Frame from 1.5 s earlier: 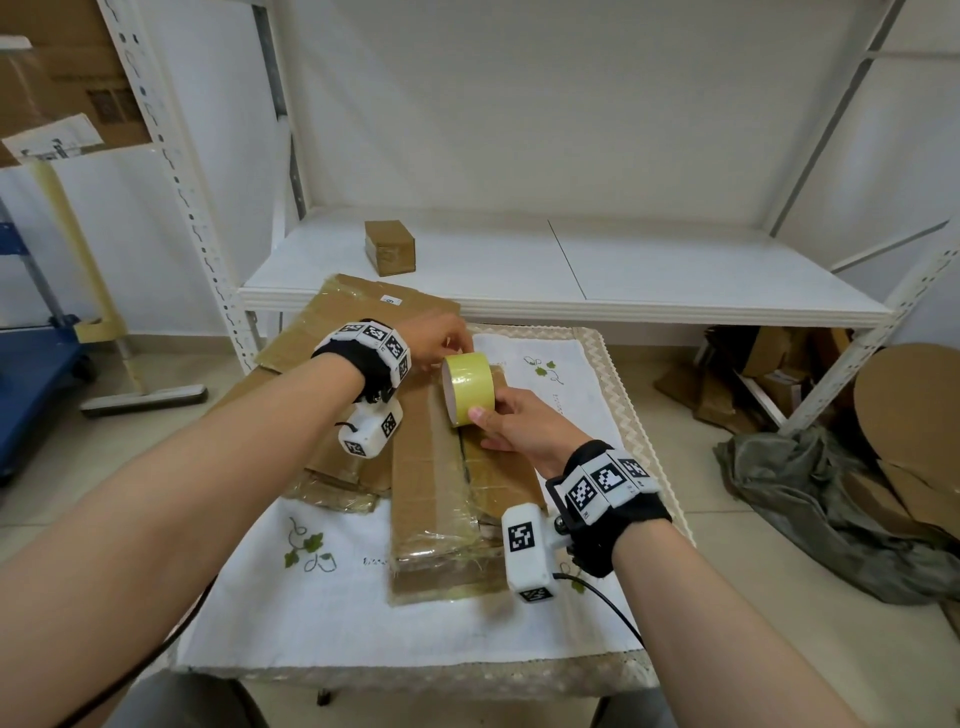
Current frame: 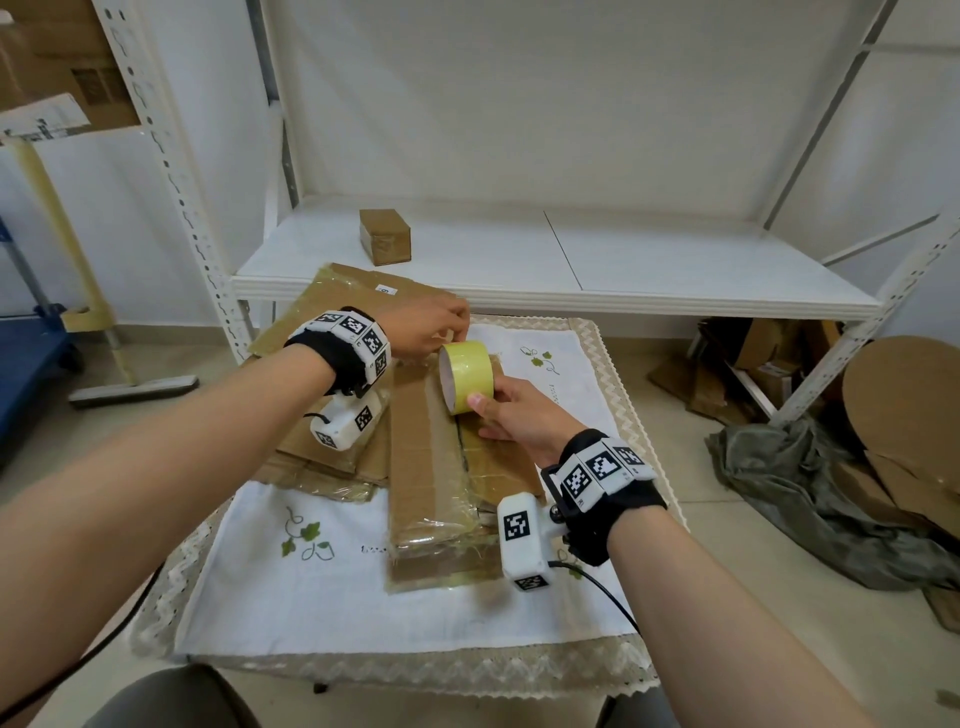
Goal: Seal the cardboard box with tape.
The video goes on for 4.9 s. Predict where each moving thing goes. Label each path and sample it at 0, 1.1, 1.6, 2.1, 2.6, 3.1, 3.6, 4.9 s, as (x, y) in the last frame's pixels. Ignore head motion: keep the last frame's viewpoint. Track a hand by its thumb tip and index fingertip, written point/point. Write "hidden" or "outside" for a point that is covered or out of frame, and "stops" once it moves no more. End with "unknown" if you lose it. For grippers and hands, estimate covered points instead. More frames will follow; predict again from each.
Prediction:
yellow tape roll: (466, 377) (466, 368) (467, 365) (467, 366) (466, 393) (469, 400) (467, 399) (434, 377)
left hand: (447, 345)/(451, 349) (442, 341)/(453, 340) (439, 350)/(448, 351) (441, 350)/(436, 354) (446, 353)/(448, 347) (434, 366)/(451, 368) (428, 404)/(450, 386) (376, 400)/(357, 407)
right hand: (469, 395)/(462, 385) (473, 392)/(461, 386) (472, 388)/(460, 382) (475, 387)/(463, 382) (470, 381)/(473, 412) (451, 422)/(447, 424) (452, 436)/(454, 417) (447, 385)/(446, 398)

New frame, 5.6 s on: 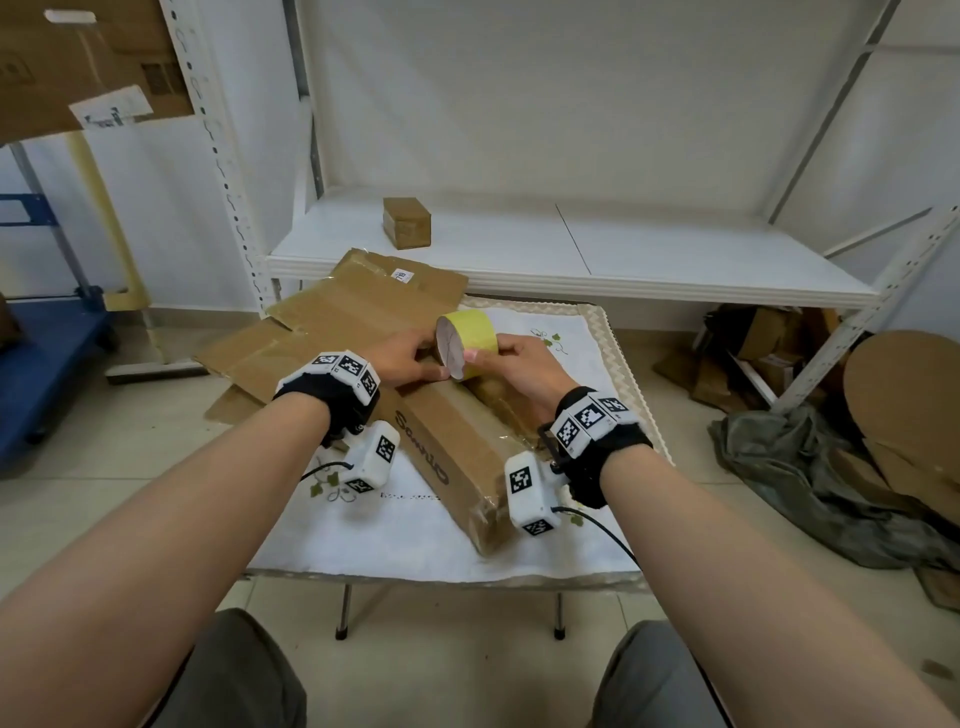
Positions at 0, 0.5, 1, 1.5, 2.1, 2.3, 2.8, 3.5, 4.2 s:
yellow tape roll: (466, 342) (470, 313) (469, 335) (469, 356) (482, 371) (485, 370) (490, 375) (495, 381) (500, 380)
left hand: (447, 375)/(449, 340) (452, 384)/(457, 348) (454, 395)/(460, 357) (420, 445)/(464, 350) (422, 444)/(461, 353) (420, 430)/(455, 362) (411, 429)/(453, 360) (438, 443)/(464, 378) (464, 417)/(472, 391)
right hand: (460, 352)/(461, 354) (467, 314)/(461, 316) (452, 333)/(454, 336) (454, 370)/(458, 357) (481, 376)/(473, 369) (480, 377)/(474, 368) (486, 366)/(483, 373) (497, 355)/(484, 373) (483, 384)/(489, 394)

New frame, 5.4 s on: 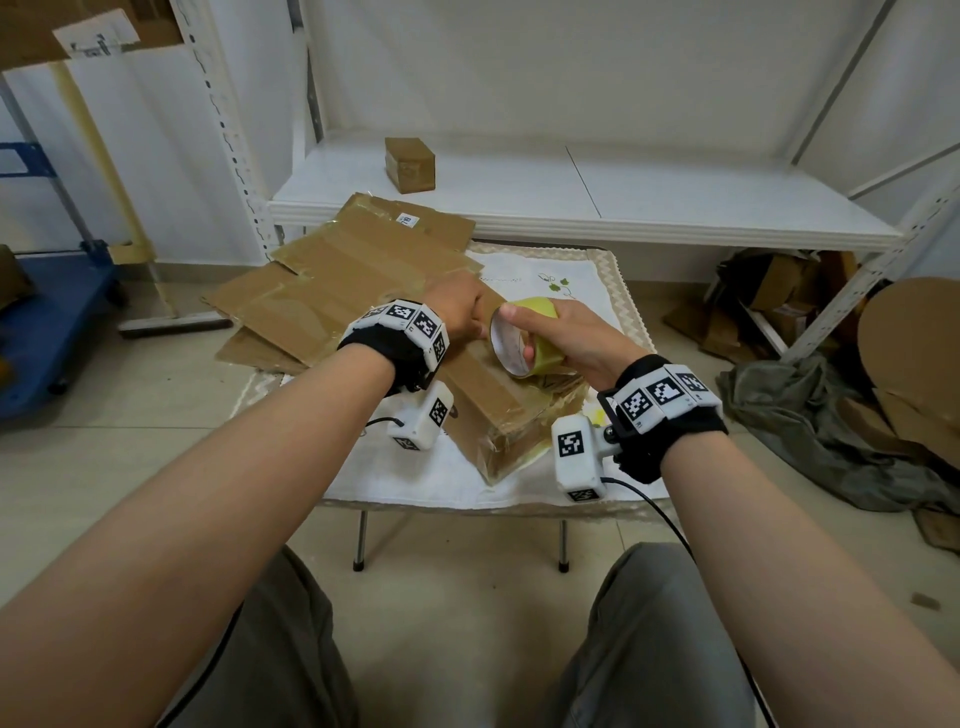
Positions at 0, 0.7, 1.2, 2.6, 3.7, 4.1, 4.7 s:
long brown cardboard box: (483, 381) (490, 382) (492, 382) (488, 375) (476, 358) stops
left hand: (485, 329)/(474, 314) (488, 334)/(487, 310) (487, 332)/(488, 311) (476, 305)/(476, 290) (565, 373)/(559, 373) (557, 379)/(552, 385) (558, 380)/(544, 388)
right hand: (501, 308)/(519, 339) (569, 374)/(561, 365) (557, 365)/(556, 363) (554, 357)/(555, 358) (555, 362)/(557, 360) stops

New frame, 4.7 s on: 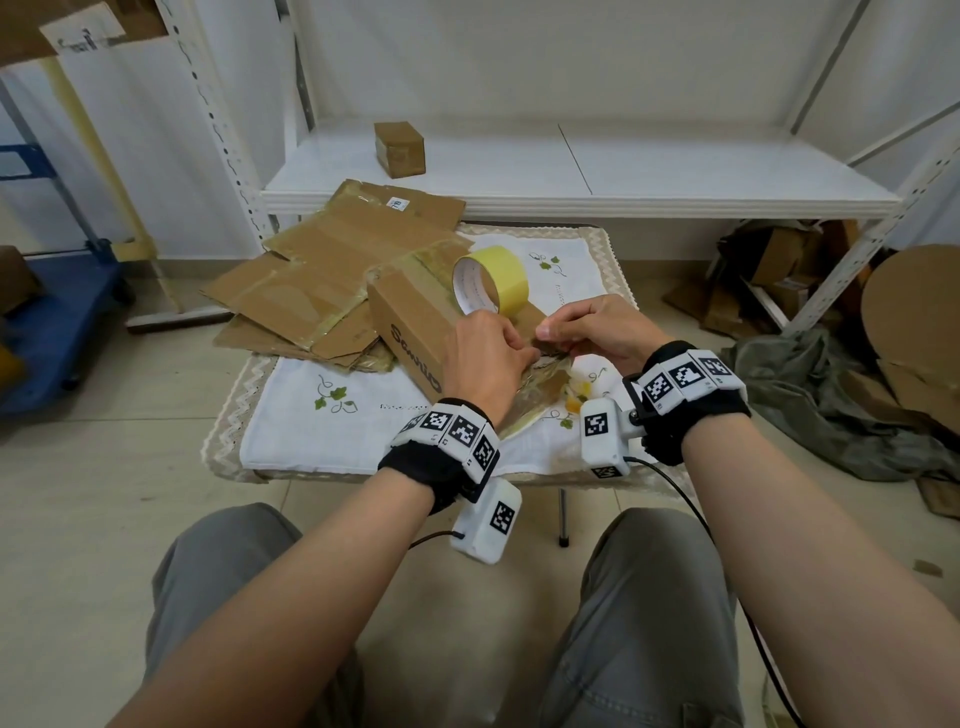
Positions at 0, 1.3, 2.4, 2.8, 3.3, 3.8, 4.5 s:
yellow tape roll: (490, 284) (490, 284) (490, 284) (495, 285) (502, 293) (503, 287) (508, 297)
left hand: (540, 350)/(526, 358) (538, 350)/(534, 351) (540, 354)/(542, 355) (538, 358)/(537, 358) (530, 366)/(533, 366) (554, 360)/(540, 364) (570, 392)/(554, 391)
right hand: (540, 336)/(541, 334) (536, 338)/(535, 334) (539, 336)/(537, 327) (535, 342)/(525, 313) (531, 340)/(525, 315) (548, 339)/(535, 318) (527, 342)/(532, 319)

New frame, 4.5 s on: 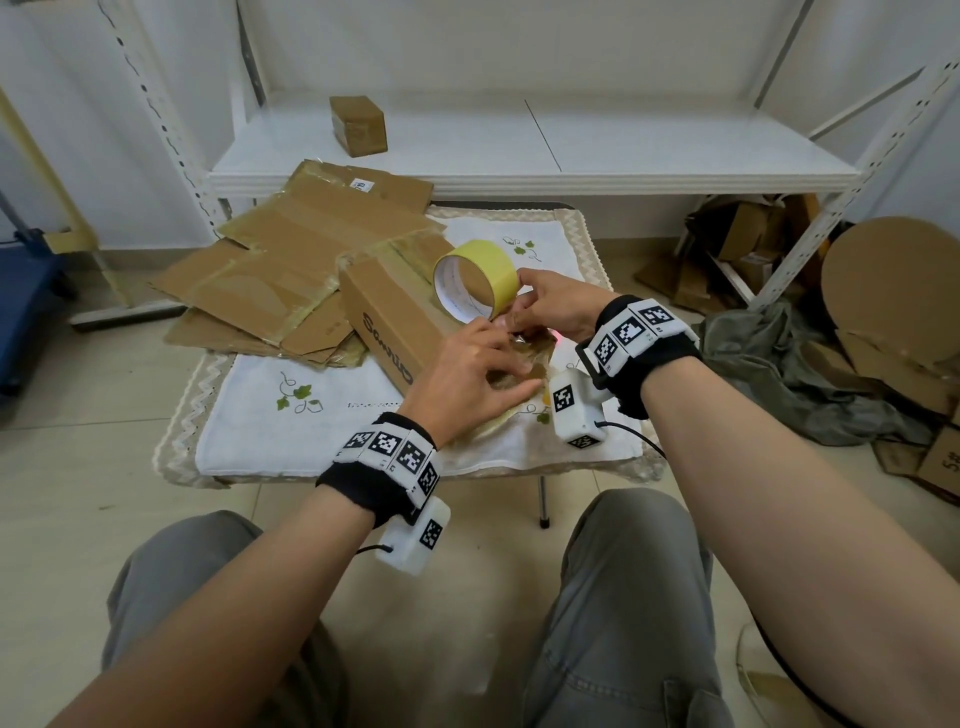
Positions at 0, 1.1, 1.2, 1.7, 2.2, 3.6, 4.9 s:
yellow tape roll: (475, 281) (485, 274) (482, 272) (473, 277) (479, 301) (535, 465) (520, 519)
left hand: (544, 378)/(529, 377) (535, 353)/(527, 353) (538, 358)/(524, 362) (430, 262)/(431, 251) (443, 251)/(473, 291) (507, 344)/(476, 298) (419, 290)/(341, 286)
right hand: (500, 326)/(504, 302) (520, 324)/(490, 307) (524, 326)/(490, 306) (481, 279)/(488, 285) (478, 272)/(492, 284) (529, 358)/(533, 367) (527, 327)/(544, 360)

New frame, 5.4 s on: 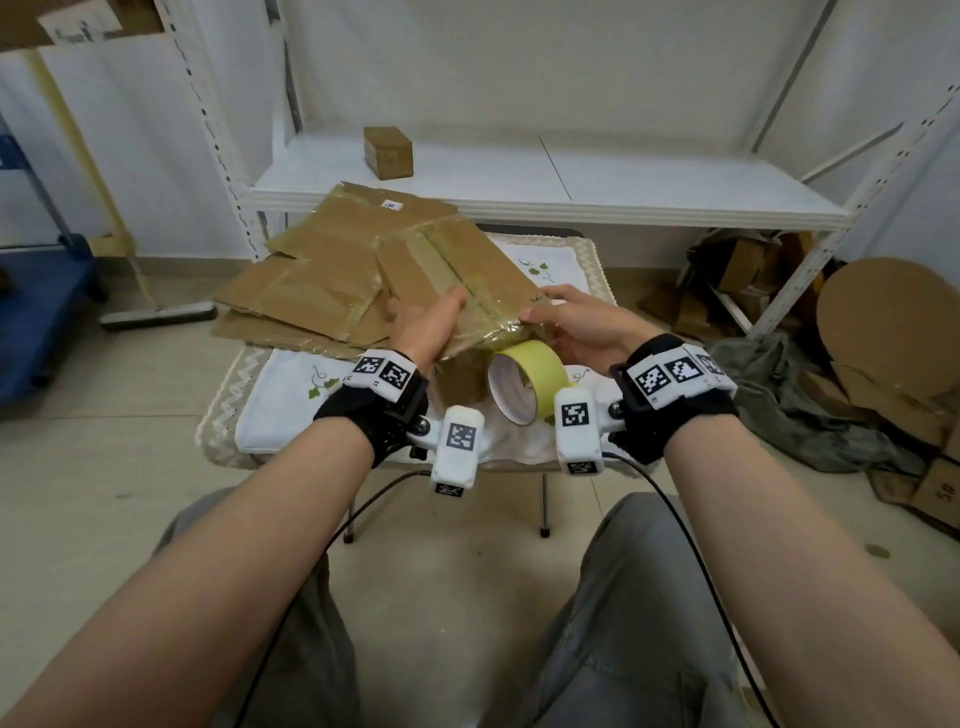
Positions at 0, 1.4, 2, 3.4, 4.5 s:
yellow tape roll: (528, 383) (443, 328) (446, 337) (437, 358) (436, 364)
small pink cutter: hidden (548, 358) (543, 300) (485, 345) (495, 353)
left hand: (463, 288)/(418, 308) (497, 374)/(466, 325) (496, 380)/(466, 322) (490, 389)/(463, 320) (492, 396)/(462, 332)
right hand: (521, 320)/(532, 294) (547, 361)/(548, 348) (529, 306)/(536, 293) (478, 360)/(464, 343) (492, 349)/(483, 327)

